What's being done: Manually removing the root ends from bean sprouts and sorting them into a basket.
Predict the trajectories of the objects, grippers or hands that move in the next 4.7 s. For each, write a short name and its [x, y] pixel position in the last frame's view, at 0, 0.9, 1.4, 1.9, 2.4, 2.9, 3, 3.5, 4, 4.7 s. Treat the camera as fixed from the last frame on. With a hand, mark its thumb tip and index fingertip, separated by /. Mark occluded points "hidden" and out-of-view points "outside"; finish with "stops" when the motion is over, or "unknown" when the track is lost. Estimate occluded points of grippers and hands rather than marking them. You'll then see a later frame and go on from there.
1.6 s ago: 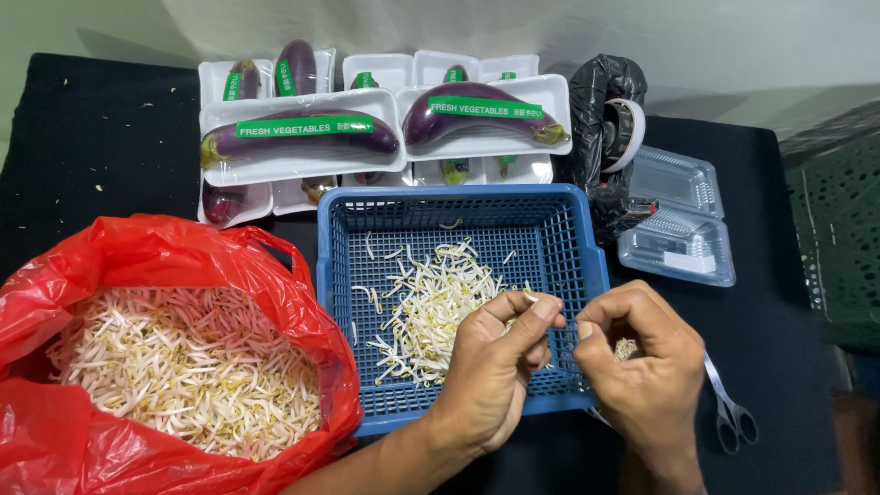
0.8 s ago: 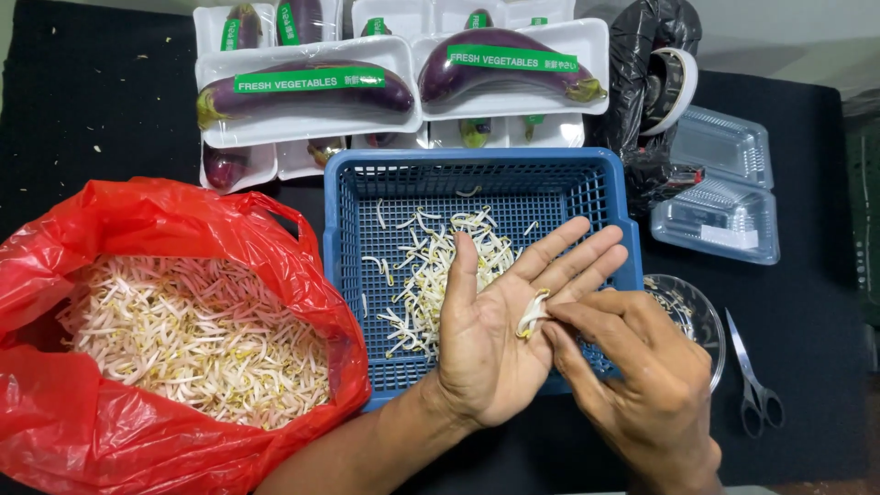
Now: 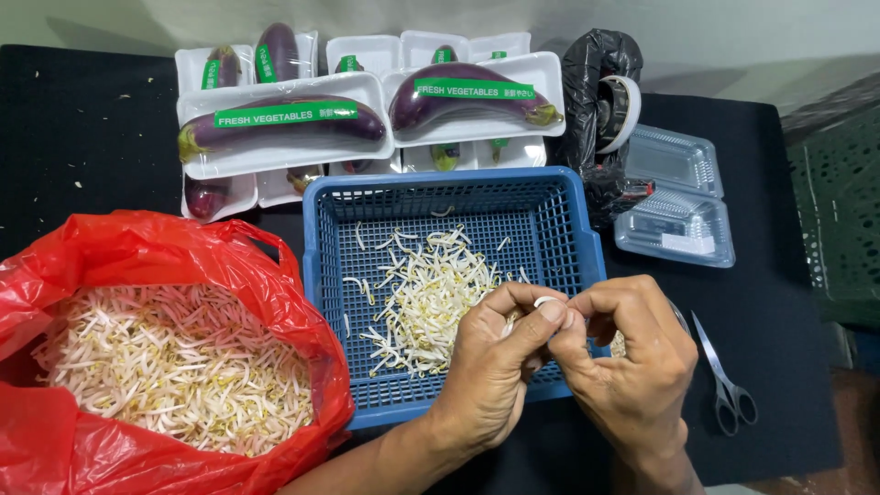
small bunch of bean sprouts: [545, 301] [518, 344] [516, 336] [552, 299] [555, 296] [494, 313] [498, 314] [495, 324] [558, 280] [548, 295]
left hand: [558, 306]/[557, 304] [472, 260]/[581, 265] [469, 256]/[568, 266] [558, 311]/[560, 300] [549, 303]/[557, 294] [447, 246]/[537, 240] [451, 245]/[542, 240] [475, 257]/[548, 252] [556, 298]/[559, 300] [564, 307]/[562, 301]
right hand: [566, 303]/[575, 317] [556, 344]/[554, 314] [540, 343]/[541, 324] [566, 316]/[562, 318] [564, 306]/[564, 317] [662, 367]/[669, 355] [643, 369]/[648, 345] [527, 323]/[529, 304] [573, 298]/[570, 292] [566, 301]/[568, 306]

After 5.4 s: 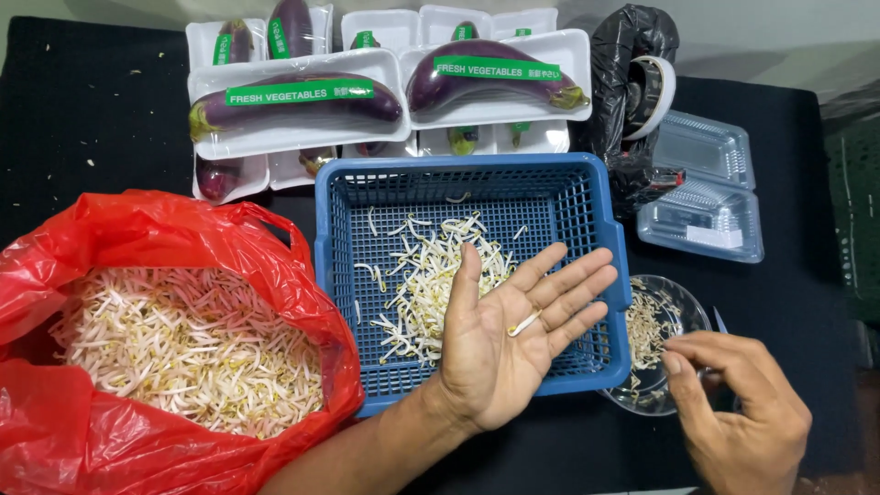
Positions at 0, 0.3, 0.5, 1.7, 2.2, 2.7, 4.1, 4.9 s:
small bunch of bean sprouts: [524, 325] [535, 335] [571, 317] [549, 281] hidden hidden hidden hidden
left hand: [464, 244]/[570, 243] [482, 252]/[578, 245] [522, 286]/[579, 260] [538, 270]/[551, 283] [419, 453]/[459, 423] [199, 323]/[214, 319] [480, 351]/[469, 308] [563, 310]/[550, 303]
right hand: [661, 354]/[664, 351] [553, 338]/[552, 316] [569, 327]/[572, 322] [674, 335]/[660, 340] [695, 312]/[694, 301] [675, 301]/[679, 292] [515, 362]/[529, 290] [555, 302]/[553, 301]

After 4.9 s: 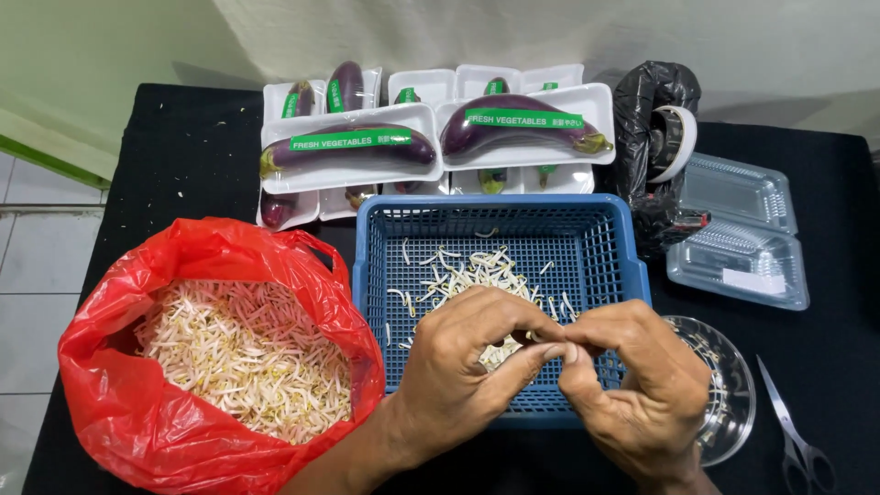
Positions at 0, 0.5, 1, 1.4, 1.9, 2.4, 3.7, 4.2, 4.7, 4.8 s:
white bean sprout: hidden hidden hidden hidden [364, 364] [504, 363] hidden hidden hidden hidden
left hand: [567, 346]/[555, 339] [436, 336]/[445, 283] [283, 339]/[296, 341] [304, 334]/[294, 329] [375, 372]/[384, 365] [513, 371]/[519, 362] [276, 328]/[278, 317] [301, 295]/[293, 321] [245, 314]/[240, 306] [245, 324]/[239, 315]
right hand: [563, 339]/[562, 338] [732, 359]/[716, 360] [752, 382]/[750, 346] [717, 366]/[721, 324] [565, 382]/[567, 391] [525, 371]/[530, 355] unknown

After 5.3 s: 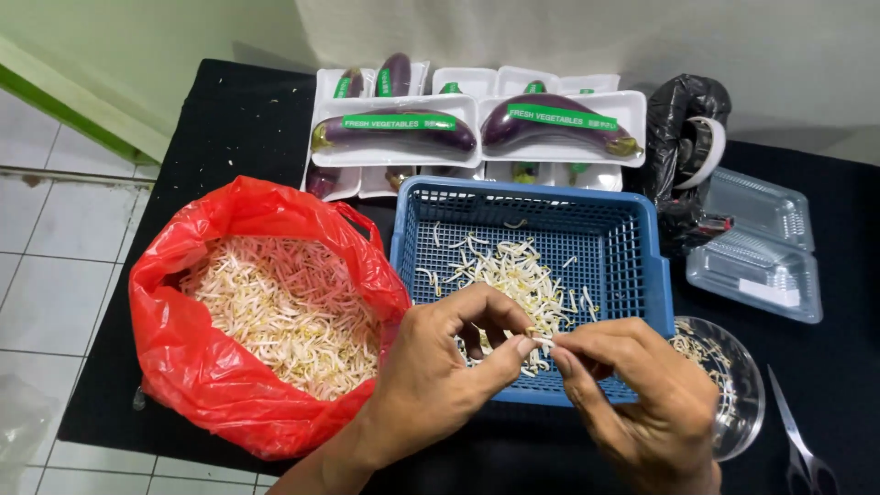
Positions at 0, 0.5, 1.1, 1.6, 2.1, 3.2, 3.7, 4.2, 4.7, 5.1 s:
few white bean sprouts: [539, 341] [596, 295] [599, 302] [583, 295] [565, 287] hidden hidden hidden hidden hidden
few white bean sprouts: hidden hidden hidden hidden hidden hidden hidden hidden [356, 321] [414, 346]
left hand: [531, 340]/[529, 334] [575, 309]/[591, 283] [616, 308]/[611, 301] [549, 256]/[578, 220] [573, 294]/[581, 234] [383, 323]/[388, 322] [315, 311]/[325, 307] [324, 303]/[314, 301] [346, 331]/[347, 327] [423, 347]/[420, 340]
right hand: [553, 356]/[558, 339] [618, 305]/[608, 305] [614, 303]/[613, 312] [722, 389]/[722, 383] [578, 321]/[575, 317] unknown

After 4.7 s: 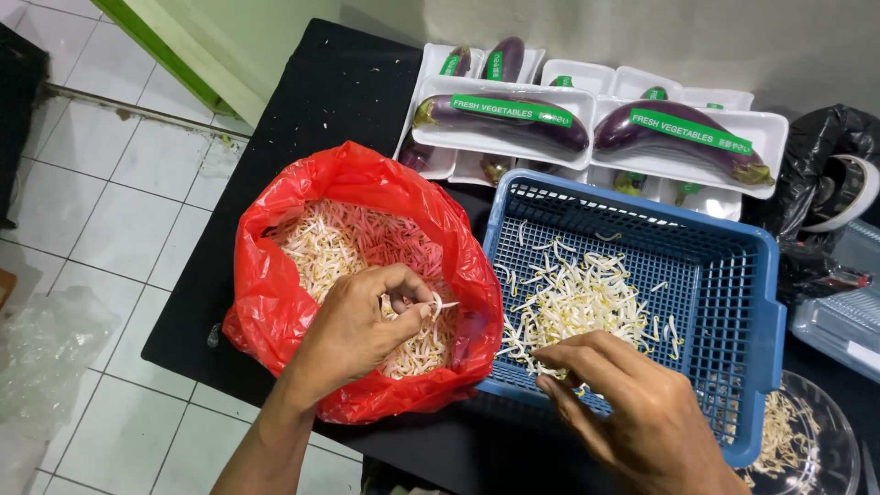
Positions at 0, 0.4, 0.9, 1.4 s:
few white bean sprouts: [439, 305] [509, 343] [678, 346] [668, 352]
left hand: [427, 312]/[429, 309] [513, 345]/[511, 337] [660, 343]/[668, 339] [611, 266]/[691, 300]
right hand: [540, 384]/[537, 357] [526, 358]/[515, 322] [689, 354]/[683, 340] [695, 363]/[694, 352]

